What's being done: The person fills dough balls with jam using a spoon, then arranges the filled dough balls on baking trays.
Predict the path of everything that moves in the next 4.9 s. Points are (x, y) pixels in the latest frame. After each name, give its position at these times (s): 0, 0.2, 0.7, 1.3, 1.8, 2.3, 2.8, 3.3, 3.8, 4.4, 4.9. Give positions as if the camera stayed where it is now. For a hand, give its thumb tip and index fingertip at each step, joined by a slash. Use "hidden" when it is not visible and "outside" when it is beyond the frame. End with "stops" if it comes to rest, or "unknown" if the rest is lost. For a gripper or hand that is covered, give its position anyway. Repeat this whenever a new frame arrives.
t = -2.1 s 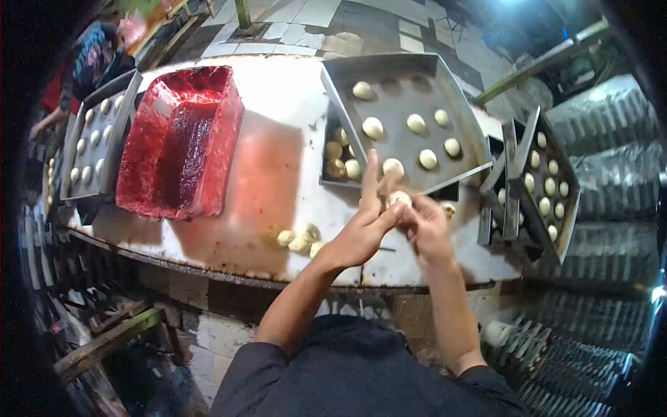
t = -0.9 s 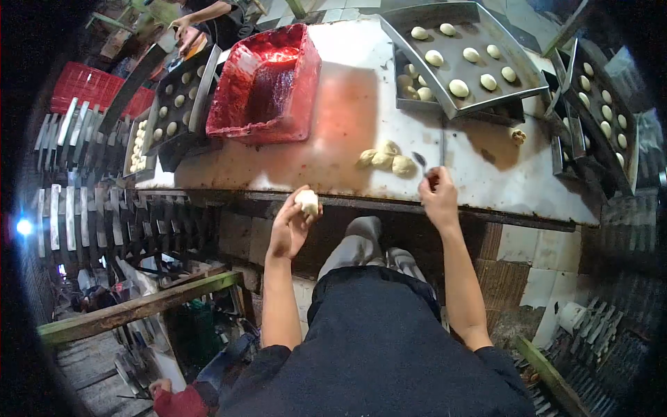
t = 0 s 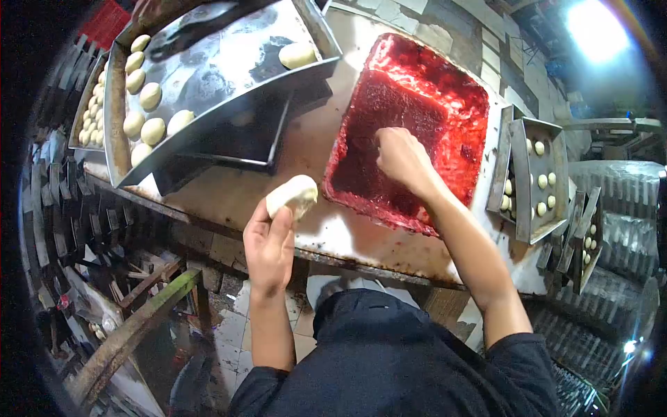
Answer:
metal spoon: hidden hidden (494, 216) (496, 246) (497, 251) (497, 251) (497, 251) (497, 251) (497, 251) (493, 249) (494, 260)
pale dough ball: (293, 197) (279, 215) (464, 222) (514, 268) (480, 344) (496, 360) (523, 325) (544, 279) (558, 147) (550, 148) (550, 148)
left hand: (283, 208)/(290, 189) (267, 211)/(280, 206) (493, 231)/(491, 224) (535, 298)/(532, 275) (497, 365)/(502, 350) (510, 378)/(512, 372) (536, 332)/(531, 329) (564, 287)/(561, 283) (566, 226)/(568, 206) (515, 287)/(510, 277) (463, 260)/(456, 244)
right hand: (385, 150)/(385, 146) (362, 144)/(366, 141) (506, 243)/(507, 240) (505, 256)/(509, 249) (497, 374)/(503, 372) (505, 386)/(513, 383) (537, 343)/(540, 341) (561, 284)/(562, 270) (559, 153)/(565, 144) (504, 262)/(506, 259) (499, 275)/(501, 274)

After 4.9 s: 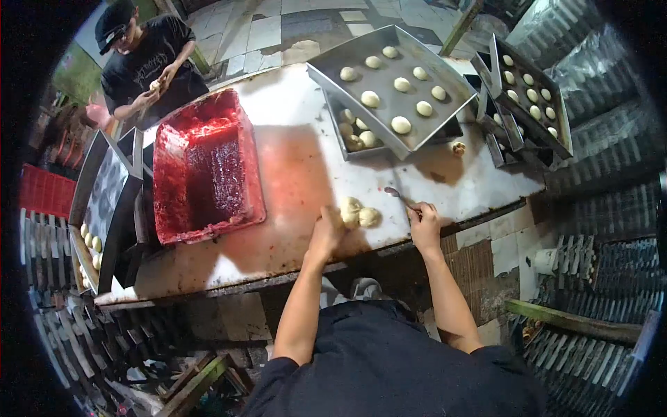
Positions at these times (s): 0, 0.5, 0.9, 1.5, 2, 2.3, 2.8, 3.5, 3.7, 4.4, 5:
metal spoon: (402, 199) (398, 149) (425, 113) (432, 154) (436, 186) (438, 207) (438, 207) (432, 192) (423, 154) (465, 153) (465, 162)
metal baking tray with spaced dough balls: (394, 89) (394, 89) (394, 89) (396, 87) (407, 52) (492, 46) (553, 99) (546, 103) stops
pale dough ball: (373, 62) (373, 62) (373, 62) (375, 62) (380, 20) (469, 9) (540, 73) stops
pale dough ball: (390, 51) (390, 51) (390, 51) (394, 51) (397, 13) (482, 5) (549, 73) stops
pale dough ball: hidden (250, 230) (343, 163) (409, 167) (405, 184) (408, 190) (402, 177) (395, 162) (363, 135) (449, 149) (477, 137)
left hand: (345, 224)/(332, 214) (272, 233)/(282, 237) (332, 185)/(338, 184) (375, 195)/(372, 182) (379, 204)/(381, 195) (365, 197)/(370, 193) (481, 220)/(479, 223) (371, 172)/(371, 176) (352, 152)/(351, 157) (450, 163)/(447, 166) (459, 148)/(453, 152)
right hand: (413, 211)/(415, 208) (397, 165)/(396, 163) (438, 118)/(435, 116) (408, 138)/(398, 151) (448, 124)/(451, 132) (527, 127)/(513, 113) (561, 136)/(557, 137) (442, 198)/(445, 196) (433, 153)/(434, 150) (477, 154)/(475, 154) (480, 160)/(478, 160)

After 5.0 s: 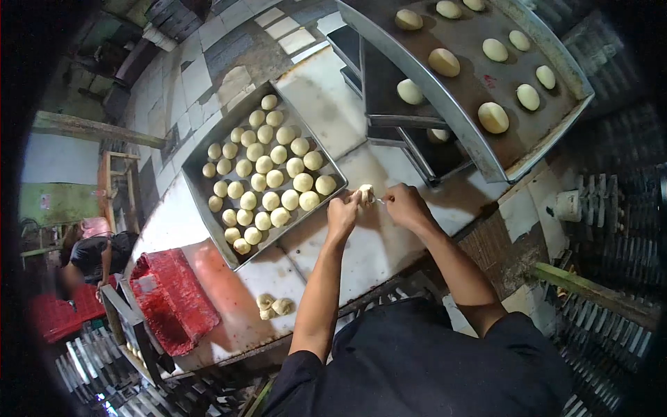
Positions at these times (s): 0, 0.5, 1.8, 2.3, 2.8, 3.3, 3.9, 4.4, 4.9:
metal spoon: (378, 199) (392, 201) hidden (575, 187) (470, 337) (480, 370) (561, 351) (559, 357) (556, 362)
metal baking tray with spaced dough balls: (479, 68) (479, 68) (478, 19) (474, 44) (483, 35) stops
pale dough ball: (449, 9) (449, 9) outside (465, 1) (467, 11) hidden hidden hidden hidden
pale dough ball: (474, 3) (474, 3) outside outside (503, 8) hidden hidden hidden hidden
pale dough ball: (349, 199) hidden hidden hidden (466, 318) (533, 350) hidden hidden hidden
left hand: (357, 193)/(356, 195) (355, 196)/(356, 202) (537, 70)/(520, 53) (488, 168)/(475, 144) (473, 313)/(476, 306) (539, 350)/(533, 348) (553, 354)/(552, 352) (588, 344)/(587, 343) (559, 354)/(557, 354)
right hand: (389, 201)/(389, 198) (404, 215)/(401, 211) (538, 96)/(533, 82) (589, 213)/(586, 210) (467, 348)/(470, 348) (478, 374)/(475, 374) (560, 363)/(558, 361) (566, 370)/(565, 368) (542, 348)/(537, 347)

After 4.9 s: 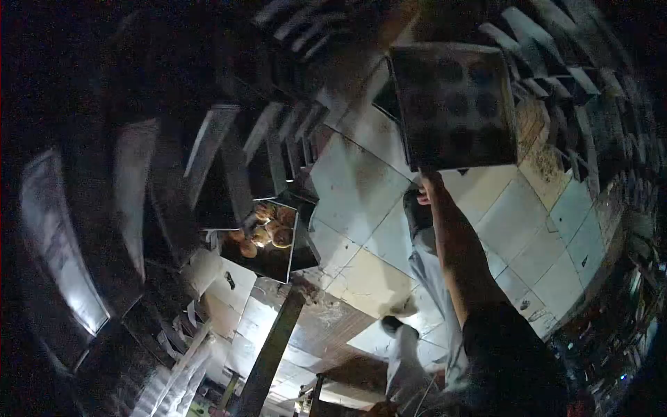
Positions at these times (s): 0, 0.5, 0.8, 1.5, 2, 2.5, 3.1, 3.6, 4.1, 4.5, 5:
dark baking tray with round marks: (452, 106) (482, 179) (409, 374) outside outside outside stops
left hand: (373, 379)/(375, 376) outside outside outside outside outside outside outside outside outside outside
right hand: (422, 172)/(424, 180) (517, 238)/(504, 233) (436, 371)/(428, 367) outside outside outside outside outside outside outside outside

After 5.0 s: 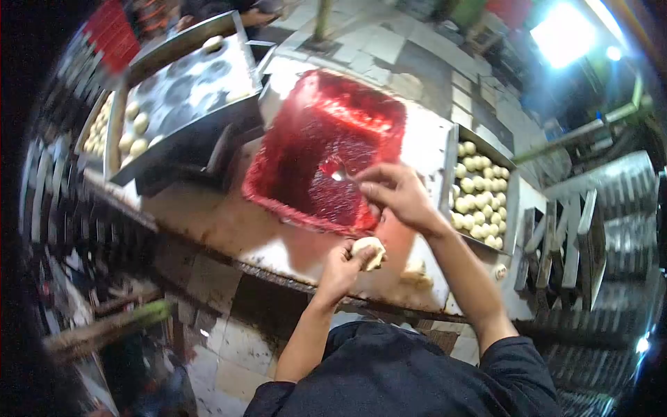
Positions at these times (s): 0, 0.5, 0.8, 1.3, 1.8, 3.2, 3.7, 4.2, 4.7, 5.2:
metal spoon: (344, 175) (460, 256) (465, 278) (471, 286) stops
pale dough ball: (368, 251) (431, 255) (447, 261) (461, 316) (468, 346) hidden hidden (593, 272) stops
pale dough ball: (410, 277) (410, 277) (410, 277) (410, 277) (410, 277) (410, 277) (410, 277) (410, 277) (407, 271) (384, 306)
left hand: (368, 248)/(369, 245) (464, 260)/(465, 262) (469, 263)/(474, 265) (498, 358)/(496, 336) (501, 383)/(502, 373) (547, 299)/(544, 296) (557, 312)/(564, 304) (564, 307)/(563, 297) (416, 279)/(413, 264) (382, 319)/(379, 312)
right hand: (365, 187)/(359, 182) (473, 275)/(473, 274) (479, 286)/(480, 287) (496, 352)/(500, 336) (497, 378)/(501, 372) (539, 303)/(533, 291) (567, 311)/(561, 300) (611, 276)/(610, 272) (477, 301)/(473, 294) (421, 284)/(416, 277)

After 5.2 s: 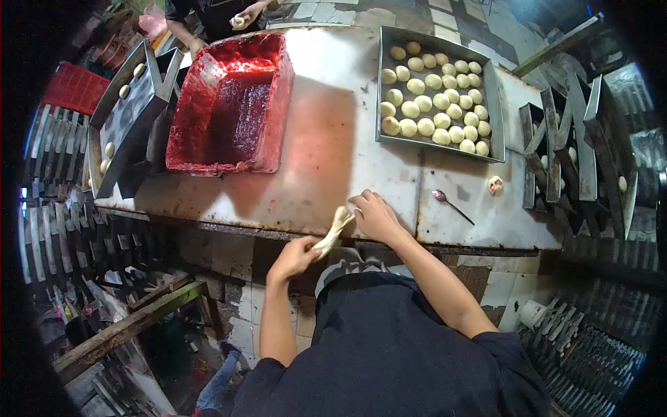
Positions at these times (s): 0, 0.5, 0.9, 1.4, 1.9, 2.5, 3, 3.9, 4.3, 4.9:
metal spoon: (451, 205) (451, 205) (451, 205) (451, 205) (451, 205) (438, 196) (185, 149) (184, 128) (352, 177) (450, 256)
pale dough ball: (329, 239) (327, 250) (358, 223) (286, 209) (382, 220) (356, 225) (179, 183) (196, 157) (338, 173) (363, 265)
small pale dough piece: (369, 201) (359, 194) (359, 176) stops
small pale dough piece: hidden hidden (367, 217) (510, 211) (440, 208) (384, 206) (384, 206) (384, 206) hidden hidden
left hand: (319, 252)/(319, 246) (328, 259)/(321, 257) (374, 226)/(361, 214) (282, 203)/(290, 204) (384, 215)/(389, 212) (361, 228)/(362, 218) (164, 187)/(173, 174) (179, 161)/(189, 150) (319, 163)/(340, 162) (368, 291)/(360, 251)
right hand: (359, 208)/(355, 200) (387, 193)/(384, 180) (388, 219)/(366, 198) (470, 224)/(505, 213) (404, 230)/(403, 214) (440, 202)/(444, 201) (191, 150)/(190, 143) (189, 132)/(193, 128) (358, 186)/(364, 184) (381, 286)/(368, 259)

